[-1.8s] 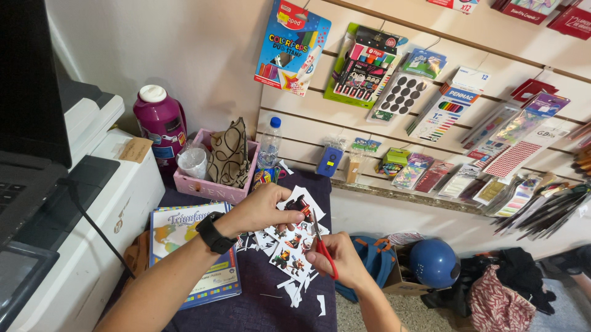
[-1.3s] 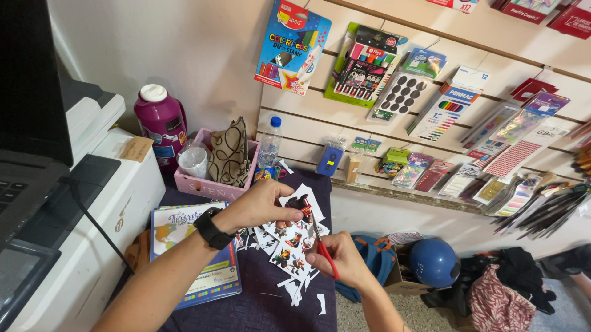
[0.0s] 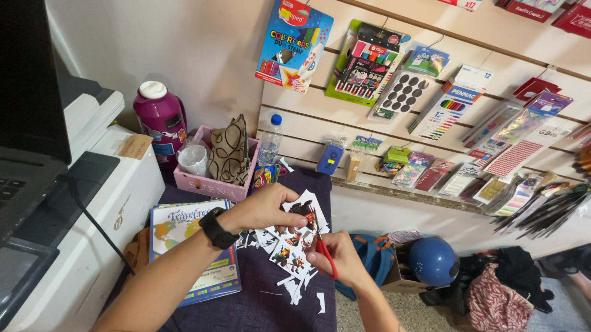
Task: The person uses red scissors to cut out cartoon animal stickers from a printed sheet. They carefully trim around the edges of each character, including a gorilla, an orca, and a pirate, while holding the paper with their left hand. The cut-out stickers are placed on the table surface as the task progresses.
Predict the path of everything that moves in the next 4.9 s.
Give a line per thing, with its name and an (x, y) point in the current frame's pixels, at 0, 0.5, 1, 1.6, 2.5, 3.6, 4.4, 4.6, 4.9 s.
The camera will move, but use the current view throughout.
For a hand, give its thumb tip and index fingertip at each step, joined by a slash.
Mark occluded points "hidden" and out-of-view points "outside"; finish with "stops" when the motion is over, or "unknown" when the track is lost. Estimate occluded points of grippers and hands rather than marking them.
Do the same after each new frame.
black and red character cutout: (305, 211) (306, 215) (317, 215) (317, 213) (313, 218) (313, 227) (322, 231) (320, 228) (313, 220)
left hand: (307, 224)/(286, 215) (308, 224)/(304, 225) (320, 224)/(314, 229) (320, 218)/(318, 224) (314, 217)/(288, 220) (321, 219)/(306, 230) (325, 219)/(319, 236) (324, 217)/(314, 234) (320, 210)/(294, 220)
right hand: (304, 254)/(320, 267) (302, 256)/(321, 267) (303, 245)/(310, 267) (308, 245)/(313, 260) (308, 250)/(316, 261) (302, 249)/(313, 266) (306, 243)/(312, 254) (305, 243)/(316, 263) (308, 243)/(318, 260)

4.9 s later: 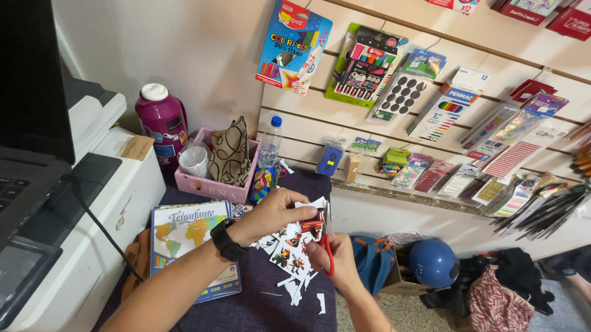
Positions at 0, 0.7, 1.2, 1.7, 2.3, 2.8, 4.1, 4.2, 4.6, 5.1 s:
black and red character cutout: (312, 219) (308, 201) (302, 201) (302, 211) (303, 209) (304, 208) (304, 215) (304, 215) (314, 218) (313, 215)
left hand: (319, 210)/(293, 220) (306, 206)/(301, 209) (298, 203)/(292, 209) (302, 216)/(290, 223) (303, 215)/(292, 220) (304, 214)/(296, 218) (304, 222)/(297, 221) (305, 222)/(298, 222) (316, 226)/(311, 231) (316, 220)/(303, 230)
right hand: (307, 243)/(317, 260) (304, 245)/(321, 268) (316, 260)/(302, 272) (314, 256)/(315, 279) (314, 254)/(310, 272) (317, 257)/(315, 268) (311, 264)/(324, 267) (312, 265)/(321, 266) (315, 250)/(309, 268) (312, 250)/(309, 262)

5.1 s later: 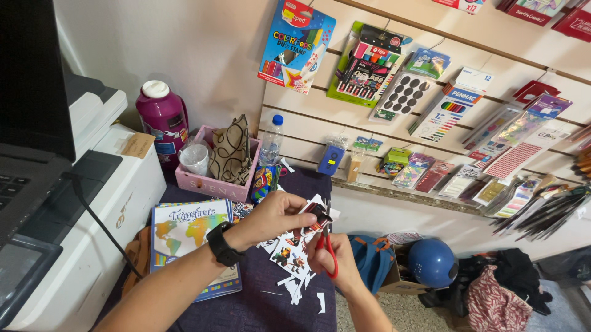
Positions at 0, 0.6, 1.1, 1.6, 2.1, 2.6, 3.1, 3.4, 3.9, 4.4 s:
red-handled scissors: (326, 237) (327, 242) (324, 244) (322, 247) (322, 244) (319, 245) (319, 247) (317, 248) (312, 240) (306, 251)
black and red character cutout: (316, 215) (313, 212) (311, 221) (301, 227) (302, 214) (305, 212) (302, 214) (304, 220) (303, 215) (250, 206)
left hand: (319, 219)/(305, 229) (311, 213)/(288, 221) (308, 223)/(282, 222) (302, 228)/(282, 229) (306, 230)/(305, 225) (305, 218)/(294, 224) (302, 220)/(291, 226) (301, 224)/(289, 230) (301, 221)/(291, 223) (257, 207)/(247, 213)
right hand: (315, 249)/(311, 262) (316, 256)/(321, 265) (313, 258)/(319, 268) (310, 265)/(327, 273) (305, 256)/(318, 266) (307, 257)/(314, 268) (304, 261)/(316, 271) (302, 260)/(315, 270) (298, 243)/(312, 261) (298, 250)/(303, 273)

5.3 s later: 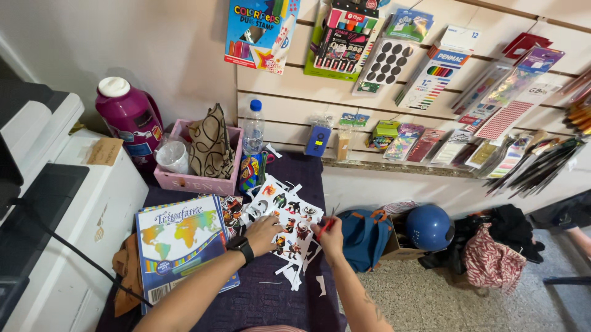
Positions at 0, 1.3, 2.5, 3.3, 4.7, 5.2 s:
red-handled scissors: (329, 223) (375, 180) (299, 241) (300, 238) (305, 225) (304, 224)
printed cartoon sticker sheet: (287, 218) (277, 181) (206, 229) (192, 219) (188, 213) (183, 207)
green and orange character cutout: hidden (290, 211) (284, 199) stops
left hand: (276, 244)/(282, 231) (291, 214)/(305, 188) (282, 213)/(296, 172) (282, 216)/(298, 175) (282, 217)/(302, 179) (277, 217)/(302, 178)
right hand: (311, 224)/(326, 217) (353, 178)/(357, 171) (284, 257)/(291, 263) (285, 251)/(290, 258) (291, 237)/(297, 241) (292, 238)/(301, 245)

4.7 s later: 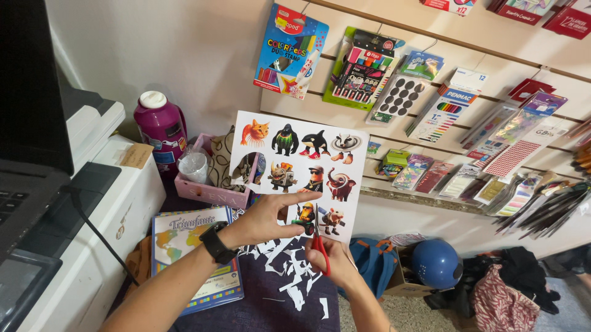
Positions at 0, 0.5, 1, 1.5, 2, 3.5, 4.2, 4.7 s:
red-handled scissors: (318, 241) (318, 239) (318, 280) (326, 252) (324, 243) (325, 252) (340, 245) (333, 226)
printed cartoon sticker sheet: (298, 172) (300, 168) (283, 167) (316, 182) (327, 179) (328, 195) (290, 235) (302, 241)
green and orange character cutout: (305, 217) (302, 216) (288, 210) (298, 223) (306, 230) (301, 249) (302, 238) (303, 231)
left hand: (299, 229)/(321, 194) (294, 229)/(321, 193) (286, 211)/(305, 191) (293, 225)/(318, 204) (305, 237)/(328, 208) (297, 255)/(328, 233) (247, 261)/(280, 233) (301, 229)/(310, 207)
right hand: (305, 250)/(309, 256) (307, 251)/(313, 259) (325, 300)/(319, 315) (325, 261)/(327, 282) (331, 257)/(317, 271) (318, 276)/(339, 272) (340, 254)/(334, 266) (309, 238)/(319, 233)

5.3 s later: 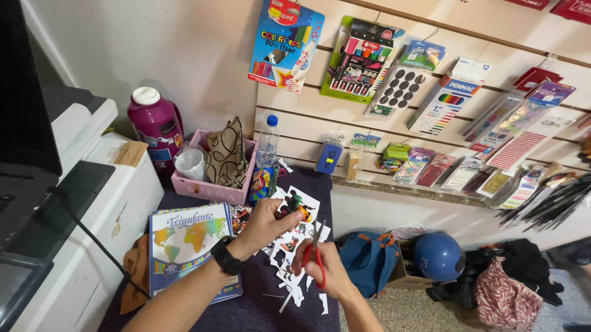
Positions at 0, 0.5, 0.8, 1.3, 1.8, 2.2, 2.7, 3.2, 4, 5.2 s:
red-handled scissors: (314, 247) (319, 243) (320, 242) (321, 242) (320, 243) (324, 246) (324, 246) (324, 248) (327, 241) (328, 242)
green and orange character cutout: (295, 207) (308, 218) (309, 218) (309, 214) (303, 210) (300, 212) (301, 215) (303, 216) (322, 223) (314, 215)
left hand: (303, 213)/(290, 227) (314, 221)/(305, 241) (314, 221)/(300, 242) (313, 218)/(301, 235) (306, 217)/(270, 219) (304, 219)/(283, 228) (304, 224)/(286, 231) (309, 217)/(280, 214) (322, 218)/(295, 234) (310, 203)/(289, 217)
right hand: (305, 263)/(297, 271) (313, 259)/(298, 267) (313, 256)/(299, 264) (316, 252)/(307, 264) (310, 258)/(313, 263) (311, 264)/(328, 265) (312, 265)/(329, 264) (310, 267)/(330, 265) (305, 248)/(307, 268) (314, 250)/(318, 266)

